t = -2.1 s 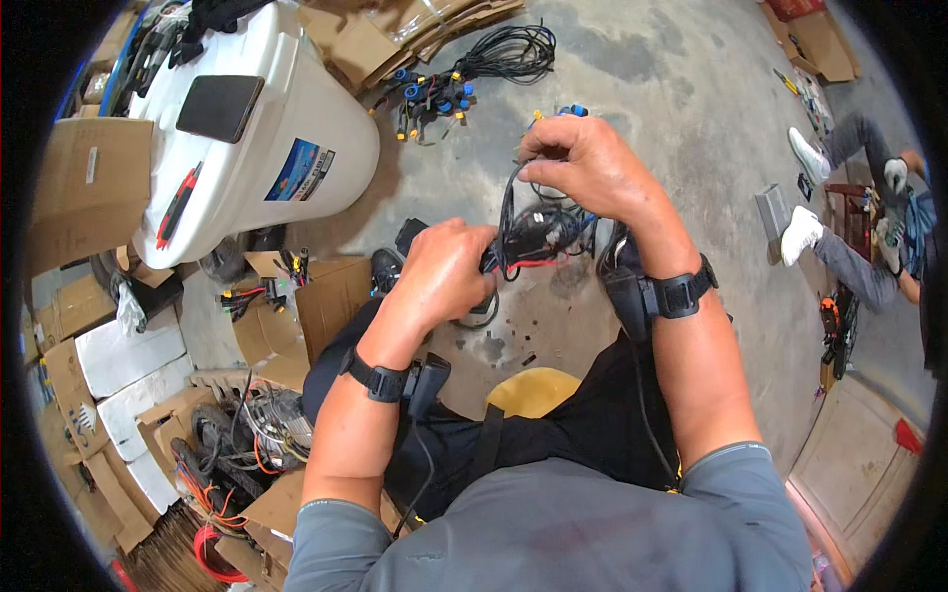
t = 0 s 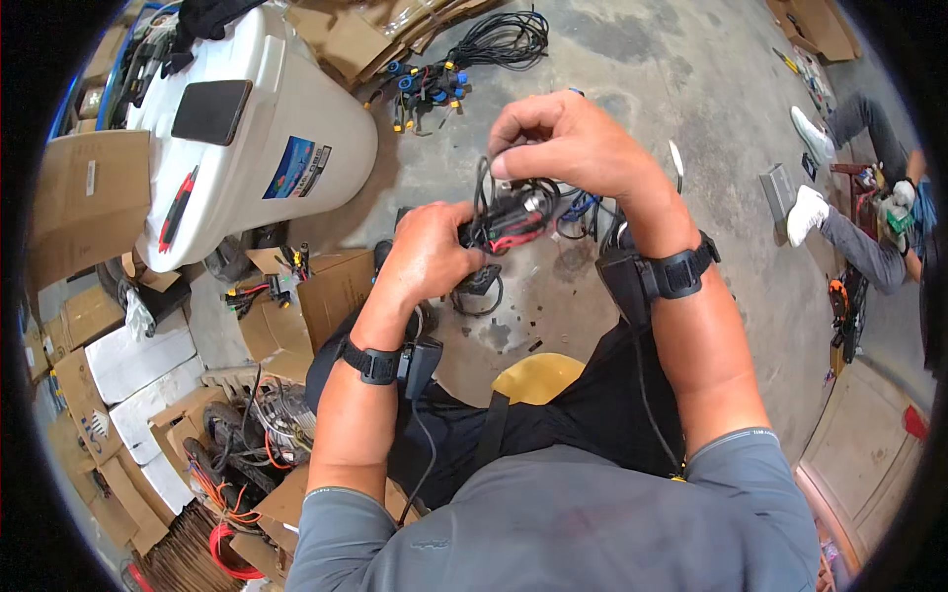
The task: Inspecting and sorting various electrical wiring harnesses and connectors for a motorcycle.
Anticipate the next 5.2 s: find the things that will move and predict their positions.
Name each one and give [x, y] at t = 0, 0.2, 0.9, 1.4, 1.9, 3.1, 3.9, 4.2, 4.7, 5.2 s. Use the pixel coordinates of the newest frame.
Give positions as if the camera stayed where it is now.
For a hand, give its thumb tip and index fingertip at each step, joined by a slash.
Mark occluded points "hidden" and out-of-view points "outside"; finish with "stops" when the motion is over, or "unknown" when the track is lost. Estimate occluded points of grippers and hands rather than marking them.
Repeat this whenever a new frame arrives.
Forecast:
tangled black and red wiring harness bundle: [508, 222] [432, 171] [392, 170] [399, 172] [394, 189] [432, 174] [439, 176] [446, 181] [449, 182] [462, 182]
short black wire piece: [483, 178] [503, 181] [507, 121] [488, 137] [483, 168] hidden hidden hidden hidden hidden
left hand: [477, 256]/[478, 221] [450, 201]/[437, 179] [411, 195]/[401, 159] [418, 186]/[407, 166] [411, 202]/[401, 186] [432, 187]/[435, 169] [441, 194]/[444, 161] [456, 210]/[458, 173] [466, 212]/[465, 174] [472, 216]/[473, 184]
right hand: [500, 170]/[496, 159] [526, 157]/[531, 158] [555, 116]/[551, 119] [549, 114]/[544, 124] [519, 181]/[524, 176] [491, 207]/[477, 180] [473, 204]/[490, 181] [472, 227]/[467, 175] [479, 213]/[461, 182] [491, 204]/[478, 186]

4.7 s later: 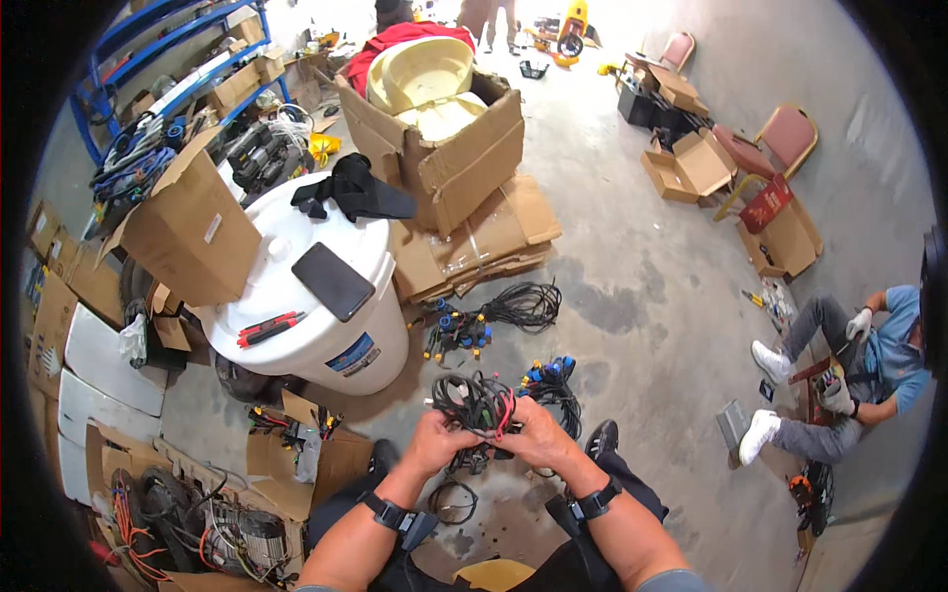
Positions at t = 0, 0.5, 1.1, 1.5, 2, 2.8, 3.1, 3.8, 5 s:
tangled black and red wiring harness bundle: [476, 414] [482, 417] [483, 409] [485, 418] [495, 412] [508, 399] [504, 405] [498, 412] [528, 398]
left hand: [481, 437]/[486, 412] [485, 441]/[489, 420] [464, 421]/[474, 410] [472, 422]/[474, 411] [471, 412]/[474, 402] [463, 420]/[474, 389] [473, 418]/[475, 397] [474, 420]/[475, 406] [437, 386]/[442, 391]
right hand: [490, 439]/[484, 416] [498, 435]/[491, 421] [498, 418]/[486, 403] [498, 432]/[484, 414] [500, 426]/[492, 397] [513, 407]/[515, 387] [506, 409]/[510, 384] [489, 430]/[489, 397] [535, 405]/[526, 373]

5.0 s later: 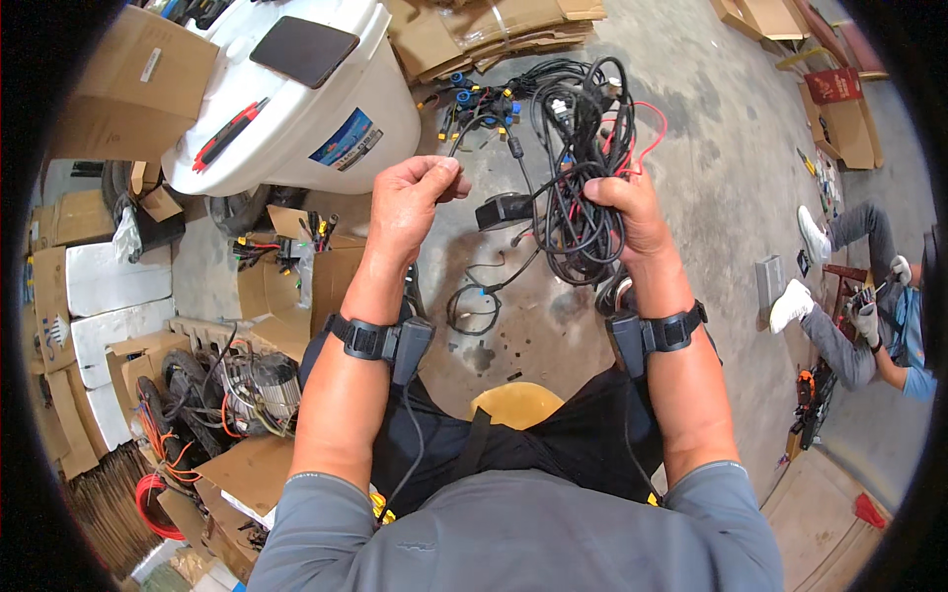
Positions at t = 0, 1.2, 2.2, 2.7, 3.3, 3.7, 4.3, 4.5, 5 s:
tangled black and red wiring harness bundle: [584, 175] [534, 219] [521, 316] [507, 307] stops
black USB cable: [512, 145] [425, 190] [413, 345] [425, 343] [467, 316] [518, 260] [462, 254] [461, 255] [478, 301]
left hand: [449, 161]/[458, 168] [343, 241]/[349, 229] [335, 387]/[333, 363] [340, 394]/[338, 366] [343, 519]/[339, 499] [395, 369]/[402, 356] [445, 337]/[448, 329] [445, 337]/[447, 327] [459, 345]/[460, 330]
right hand: [588, 189]/[574, 144] [535, 235]/[537, 209] [544, 275]/[539, 281] [529, 297]/[523, 284] [492, 324]/[493, 301] [521, 365]/[514, 361] [501, 356]/[505, 341] [499, 351]/[499, 343] [525, 318]/[535, 275]

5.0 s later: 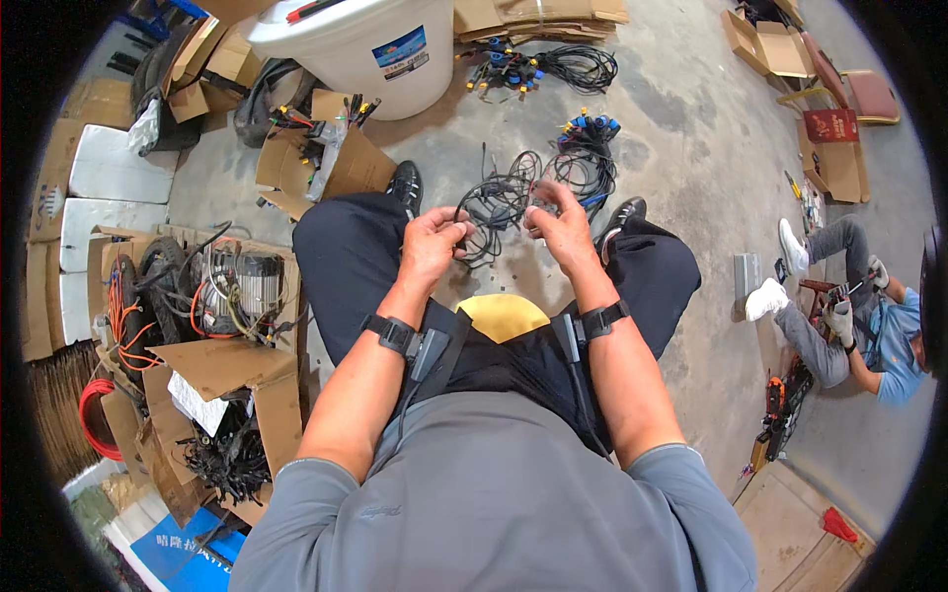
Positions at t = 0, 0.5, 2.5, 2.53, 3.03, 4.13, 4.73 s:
black USB cable: [489, 189] [495, 212] [491, 238] [491, 238] [482, 219] [489, 229] [461, 229]
left hand: [464, 225]/[467, 215] [475, 244]/[483, 235] [484, 244]/[488, 230] [484, 245]/[488, 232] [454, 215]/[457, 205] [485, 244]/[490, 235] [449, 210]/[456, 215]
right hand: [528, 211]/[541, 182] [519, 218]/[518, 197] [500, 242]/[497, 235] [500, 242]/[498, 235] [498, 253]/[495, 234] [510, 219]/[495, 220] [466, 245]/[464, 248]

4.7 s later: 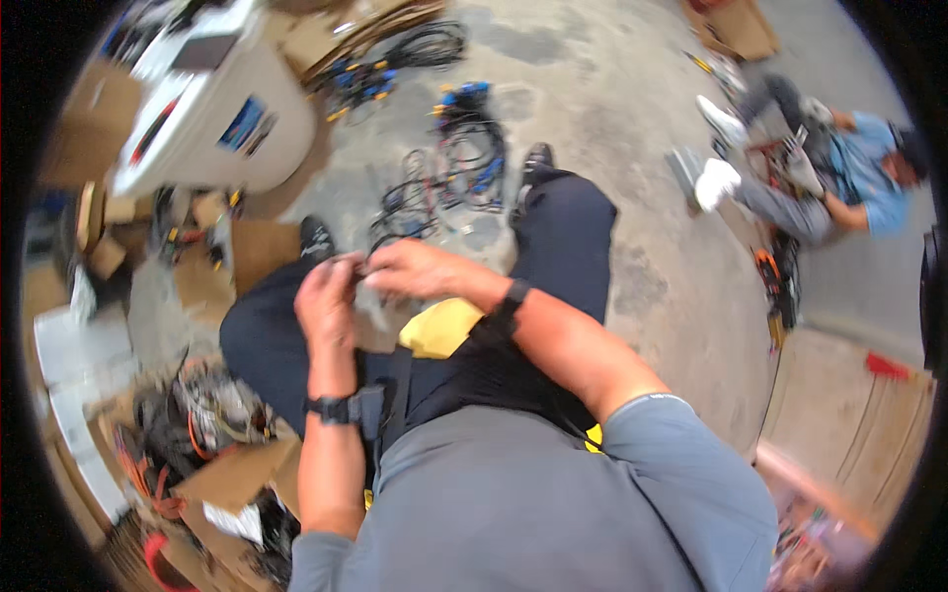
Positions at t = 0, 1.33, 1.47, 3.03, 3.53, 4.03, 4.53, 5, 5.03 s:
black USB cable: [360, 271] [212, 325] [219, 328] [217, 306] [377, 177] [316, 137] [336, 122] [344, 102] [348, 99]
right hand: [370, 284]/[373, 286] [407, 276]/[407, 272] [423, 263]/[420, 259] [424, 243]/[425, 239] [412, 144]/[413, 140] [408, 154]/[405, 144] [359, 170]/[357, 151] [362, 141]/[365, 144] [364, 133]/[367, 137]

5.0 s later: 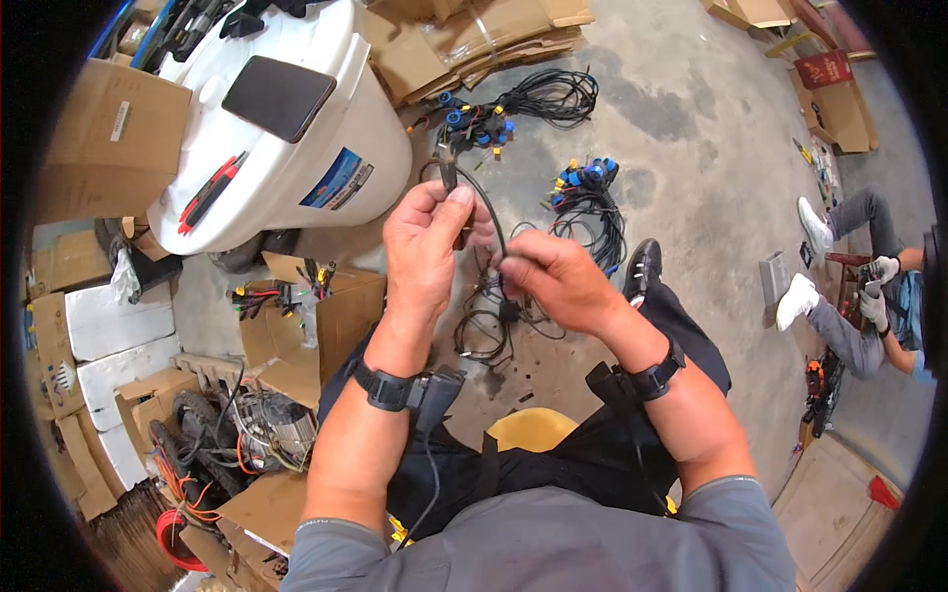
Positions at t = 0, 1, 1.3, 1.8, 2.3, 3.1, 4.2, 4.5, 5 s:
black USB cable: [492, 219] [515, 125] [516, 136] [509, 147] [520, 154] [520, 147] [547, 191] [495, 230] [504, 194]
left hand: [459, 192]/[469, 197] [543, 269]/[545, 252] [537, 264]/[542, 243] [525, 257]/[530, 238] [531, 245]/[533, 224] [506, 215]/[503, 184] [523, 220]/[534, 217] [484, 191]/[500, 193] [437, 162]/[470, 161]
right hand: [507, 270]/[506, 269] [574, 194]/[564, 188] [580, 192]/[570, 189] [562, 219]/[565, 194] [562, 226]/[572, 204] [551, 220]/[551, 212] [574, 215]/[570, 175] [518, 276]/[518, 253] [509, 282]/[508, 264]

